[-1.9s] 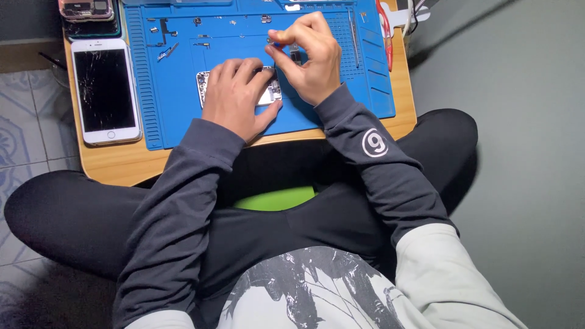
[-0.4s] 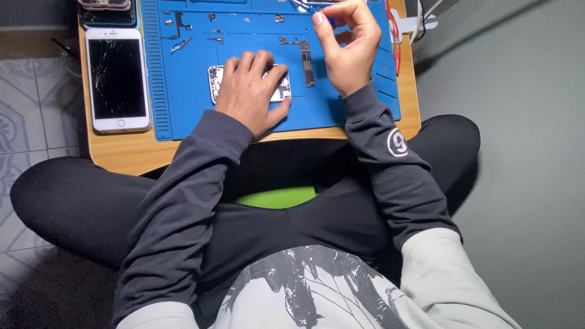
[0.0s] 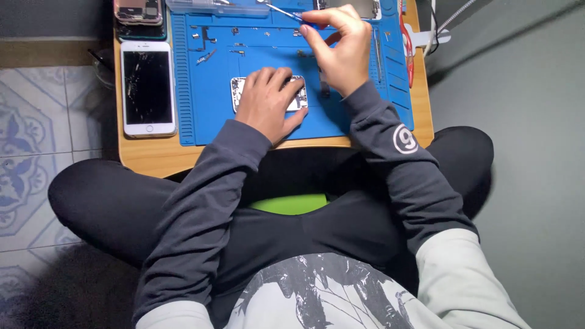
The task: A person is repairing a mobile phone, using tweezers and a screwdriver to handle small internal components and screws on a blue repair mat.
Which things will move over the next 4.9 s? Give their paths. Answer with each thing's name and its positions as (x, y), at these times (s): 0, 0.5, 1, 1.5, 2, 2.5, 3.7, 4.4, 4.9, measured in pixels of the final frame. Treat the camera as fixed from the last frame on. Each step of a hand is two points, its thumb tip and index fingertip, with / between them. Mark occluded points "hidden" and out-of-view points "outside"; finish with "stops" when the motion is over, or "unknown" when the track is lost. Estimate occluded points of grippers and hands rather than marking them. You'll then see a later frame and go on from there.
silver precision screwdriver: (282, 12) (240, 2) outside outside hidden hidden hidden hidden hidden
metal tweezers: (378, 55) (378, 55) (378, 55) (378, 55) (378, 55) (380, 49) (379, 49) (382, 45) (342, 71)
left hand: (306, 108)/(300, 82) (304, 110)/(294, 92) (299, 109)/(291, 95) (296, 109)/(295, 102) (298, 106)/(290, 107) (287, 104)/(280, 105) (293, 103)/(292, 103) (280, 102)/(277, 105) (296, 99)/(291, 92)

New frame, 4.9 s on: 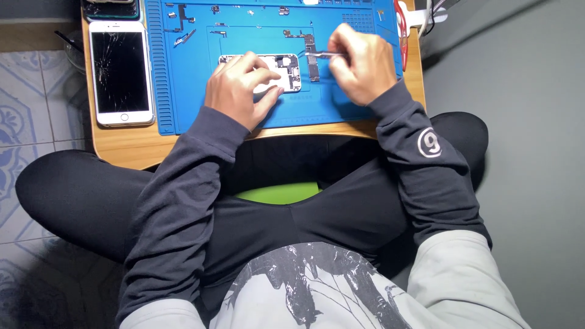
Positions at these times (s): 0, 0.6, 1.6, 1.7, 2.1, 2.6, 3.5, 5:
metal tweezers: (329, 55) (312, 75) (314, 72) stops
left hand: (282, 86)/(276, 78) (287, 83)/(283, 77) (273, 76)/(271, 81) (272, 75)/(270, 81) (272, 75)/(270, 80) (272, 76)/(271, 81) (274, 76)/(271, 83) (279, 76)/(271, 84)
right hand: (337, 58)/(337, 53) (302, 74)/(313, 74) (299, 75)/(299, 73) (302, 73)/(297, 70) (311, 73)/(296, 69) (317, 77)/(297, 70) (310, 71)/(298, 66) (301, 75)/(294, 68)

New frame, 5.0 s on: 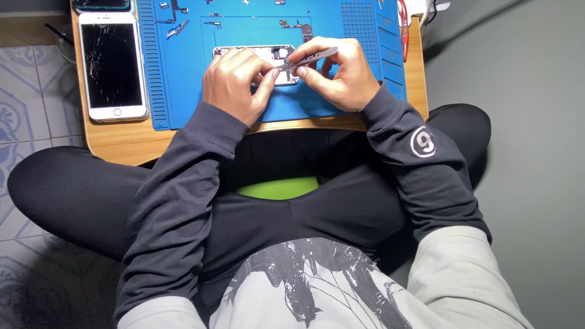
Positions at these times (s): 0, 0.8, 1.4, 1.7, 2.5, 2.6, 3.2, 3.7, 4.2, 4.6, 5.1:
metal tweezers: (308, 59) (310, 57) (314, 55) outside outside outside outside outside outside (316, 32) (302, 55)
left hand: (275, 69)/(267, 77) (276, 68)/(269, 76) (276, 67)/(270, 77) (274, 79)/(268, 82) (267, 73)/(269, 76) (271, 73)/(269, 77) (272, 72)/(268, 76) (272, 73)/(268, 76) (272, 75)/(270, 76) (261, 52)/(260, 47) (267, 57)/(268, 57)
right hand: (297, 68)/(290, 60) (295, 63)/(293, 58) (292, 65)/(290, 59) outside outside outside outside outside outside (315, 30)/(302, 27) (303, 58)/(294, 52)

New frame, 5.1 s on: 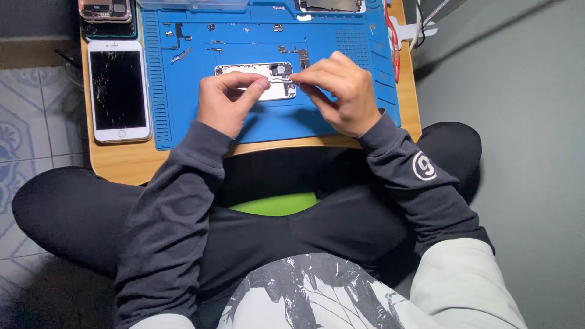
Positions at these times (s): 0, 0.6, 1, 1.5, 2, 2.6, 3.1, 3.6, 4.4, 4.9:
left hand: (266, 81)/(267, 81) (275, 86)/(277, 88) (280, 90)/(282, 90) (280, 93)/(282, 95) (279, 90)/(280, 101) (278, 92)/(279, 99) (278, 93)/(278, 100) (275, 93)/(278, 100) (273, 93)/(279, 97) (277, 94)/(282, 95)
right hand: (300, 83)/(291, 77) (290, 87)/(288, 80) (288, 94)/(289, 94) (292, 94)/(291, 94) (292, 95)/(292, 95) (285, 97)/(288, 95) (283, 98)/(288, 96) (285, 96)/(289, 94) (287, 94)/(291, 92) (289, 93)/(290, 90)

